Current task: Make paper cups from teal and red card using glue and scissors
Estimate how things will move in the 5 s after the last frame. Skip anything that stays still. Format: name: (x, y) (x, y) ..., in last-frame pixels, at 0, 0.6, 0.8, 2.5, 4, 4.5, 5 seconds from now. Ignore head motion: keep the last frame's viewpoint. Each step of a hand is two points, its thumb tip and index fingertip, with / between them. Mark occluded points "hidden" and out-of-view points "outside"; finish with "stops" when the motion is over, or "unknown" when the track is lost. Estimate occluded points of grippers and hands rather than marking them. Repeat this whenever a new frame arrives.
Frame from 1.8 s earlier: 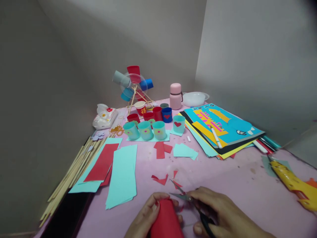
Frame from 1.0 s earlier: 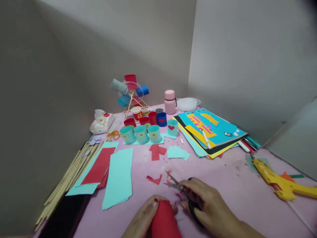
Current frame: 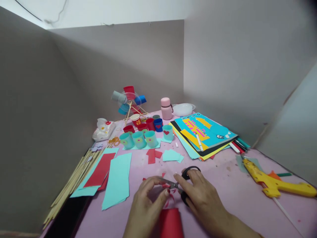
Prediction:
red paper cup: (171, 224) (171, 224) (162, 224) (148, 203) hidden hidden (143, 200)
black-handled scissors: (179, 186) (182, 185) (182, 186) (182, 194) (177, 205) (178, 205) (174, 203)
left hand: (167, 188)/(167, 186) outside/(163, 194) (163, 237)/(163, 197) (136, 195)/(152, 186) unknown
right hand: (194, 191)/(174, 176) (175, 196)/(175, 185) (172, 195)/(174, 185) (173, 212)/(171, 193) (171, 225)/(178, 221) (171, 229)/(183, 221) (177, 225)/(170, 212)

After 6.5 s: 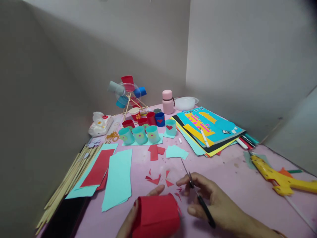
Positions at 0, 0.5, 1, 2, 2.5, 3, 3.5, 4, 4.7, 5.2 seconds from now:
red paper cup: hidden hidden hidden (159, 234) outside outside outside outside outside outside
black-handled scissors: (197, 192) (190, 206) (187, 209) (193, 218) outside outside outside outside outside outside
right hand: (187, 219)/(181, 190) outside/(174, 204) outside/(171, 213) outside/(184, 225) outside outside outside outside outside outside

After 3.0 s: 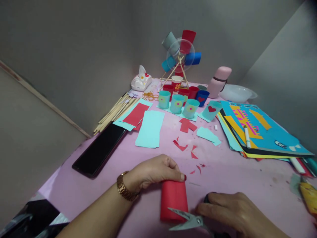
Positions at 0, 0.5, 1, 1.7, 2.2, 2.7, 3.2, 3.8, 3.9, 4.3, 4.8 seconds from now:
red paper cup: (174, 200) (174, 199) (174, 196) (177, 186) (178, 188) (177, 190) (176, 187) (178, 189) (177, 188) (177, 178) (182, 177)
black-handled scissors: (201, 221) (201, 220) (199, 215) (201, 202) (202, 208) (203, 211) (200, 208) (199, 209) (199, 207) (205, 191) (197, 192)
left hand: (186, 179)/(180, 184) (186, 179)/(181, 183) (186, 176)/(180, 180) (186, 162)/(174, 166) (188, 165)/(177, 170) (188, 167)/(178, 172) (186, 164)/(176, 168) (187, 167)/(179, 170) (187, 166)/(178, 169) (183, 154)/(175, 159) (185, 152)/(176, 153)
right hand: (208, 235)/(197, 220) (207, 232)/(197, 226) (215, 224)/(193, 216) (206, 217)/(197, 211) (219, 232)/(209, 225) (216, 234)/(223, 234) outside/(197, 213) outside/(209, 228) (199, 235)/(210, 226) (199, 209)/(192, 188) (198, 218)/(191, 195)

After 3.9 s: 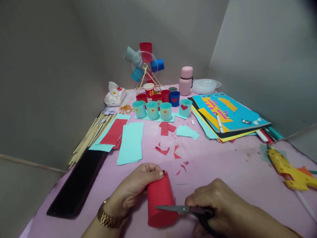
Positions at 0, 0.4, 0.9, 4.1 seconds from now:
red paper cup: (161, 200) (158, 190) (161, 188) (156, 159)
black-handled scissors: (188, 210) (190, 192) (182, 195) (192, 173)
left hand: (167, 173)/(161, 179) (160, 163)/(155, 170) (160, 162)/(155, 164) (151, 153)/(155, 145)
right hand: outside/(199, 226) (186, 213)/(178, 192) (186, 223)/(177, 201) (182, 183)/(175, 171)

